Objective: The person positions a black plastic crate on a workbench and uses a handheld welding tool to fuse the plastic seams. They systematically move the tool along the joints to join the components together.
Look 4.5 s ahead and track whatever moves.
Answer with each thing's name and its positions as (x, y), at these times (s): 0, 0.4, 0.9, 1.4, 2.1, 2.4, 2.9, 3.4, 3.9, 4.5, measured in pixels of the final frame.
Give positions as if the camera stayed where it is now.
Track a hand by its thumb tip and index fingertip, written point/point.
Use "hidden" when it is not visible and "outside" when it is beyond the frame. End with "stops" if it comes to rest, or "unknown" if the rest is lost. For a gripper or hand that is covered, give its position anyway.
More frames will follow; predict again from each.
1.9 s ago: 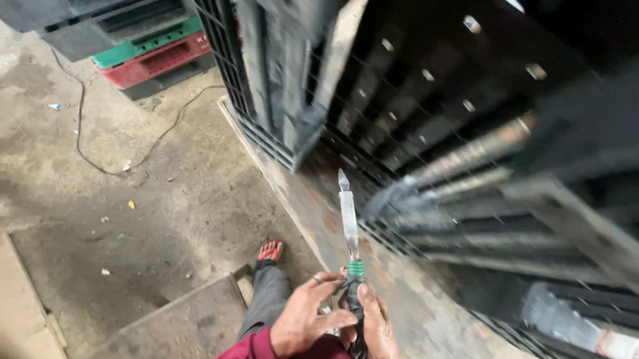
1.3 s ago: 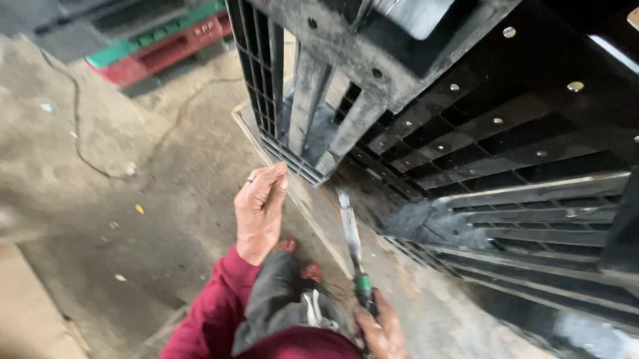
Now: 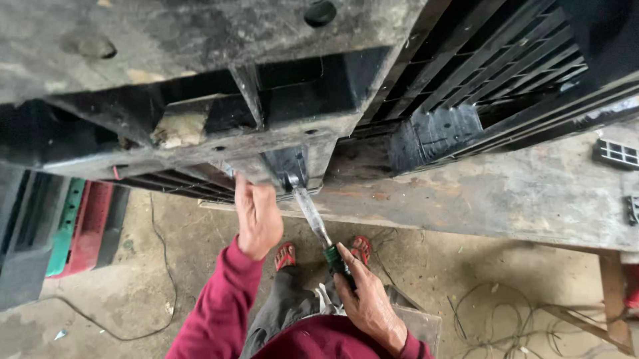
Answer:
soldering iron with green and black handle: (330, 251) (331, 249) (329, 244) (330, 245) (337, 251) (338, 252) (341, 254) (338, 255) (334, 259) (331, 266)
left hand: (260, 185)/(264, 162) (270, 183)/(282, 172) (270, 177)/(281, 157) (265, 177)/(267, 144) (270, 183)/(279, 166) (280, 183)/(286, 174) (284, 179)/(287, 172) (286, 179)/(288, 173) (299, 172)/(299, 163) (285, 193)/(277, 153)

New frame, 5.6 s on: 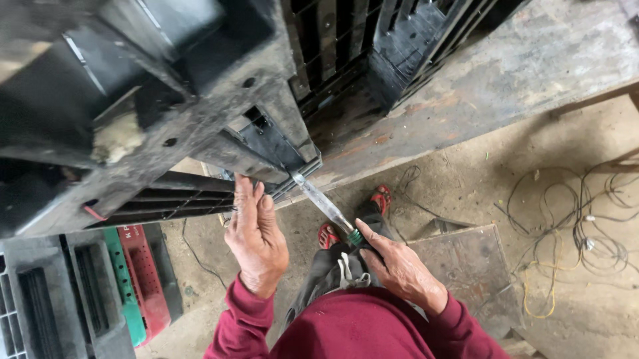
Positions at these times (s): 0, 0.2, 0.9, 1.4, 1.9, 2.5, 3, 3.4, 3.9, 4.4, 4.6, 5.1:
soldering iron with green and black handle: (352, 234) (352, 235) (355, 239) (353, 237) (353, 246) (348, 240) (339, 236) (336, 233) (333, 233) (339, 234) (348, 231) (355, 218)
left hand: (265, 196)/(245, 174) (269, 196)/(240, 172) (270, 185)/(265, 172) (263, 183)/(259, 172) (267, 180)/(261, 170) (267, 187)/(253, 166) (270, 191)/(258, 168) (271, 187)/(260, 169) (273, 185)/(262, 168) (270, 188)/(258, 172) (271, 191)/(259, 173) (271, 196)/(262, 176)
right hand: (365, 255)/(359, 217) (363, 257)/(358, 217) (369, 260)/(359, 223) (367, 255)/(357, 219) (368, 266)/(359, 234) (366, 264)/(354, 234) (355, 260)/(341, 214) (349, 256)/(339, 207) (345, 258)/(340, 211) (354, 257)/(343, 209) (365, 249)/(351, 210) (375, 221)/(354, 214)

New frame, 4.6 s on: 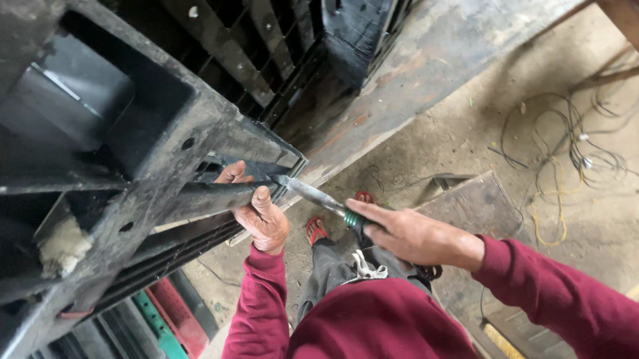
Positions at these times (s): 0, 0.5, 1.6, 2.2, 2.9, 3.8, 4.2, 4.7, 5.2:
soldering iron with green and black handle: (349, 216) (355, 202) (361, 192) (356, 206) (339, 211) (349, 211) (347, 209) stops
left hand: (262, 193)/(249, 175) (264, 198)/(253, 178) (262, 197)/(253, 184) (267, 190)/(254, 172) (267, 188)/(250, 167) (267, 188)/(246, 165) (266, 189)/(243, 162) stops
right hand: (368, 231)/(350, 194) (375, 201)/(354, 198) (380, 183)/(375, 197) (381, 224)/(359, 186) (361, 241)/(343, 197) (372, 242)/(351, 198) (368, 243)/(347, 195) (370, 236)/(349, 190) (362, 235)/(352, 192)

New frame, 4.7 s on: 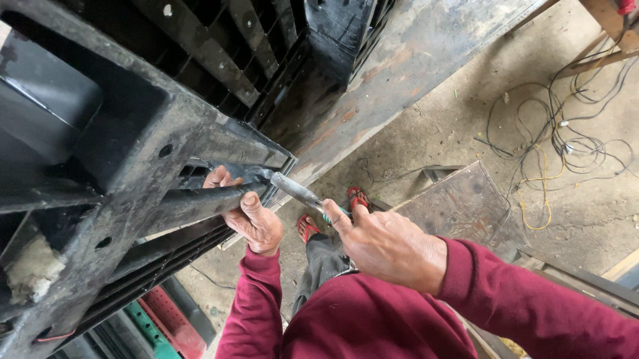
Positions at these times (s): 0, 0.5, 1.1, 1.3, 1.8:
left hand: (249, 198)/(225, 172) (251, 197)/(227, 171) (253, 196)/(240, 176) (252, 196)/(240, 175) (253, 193)/(246, 177)

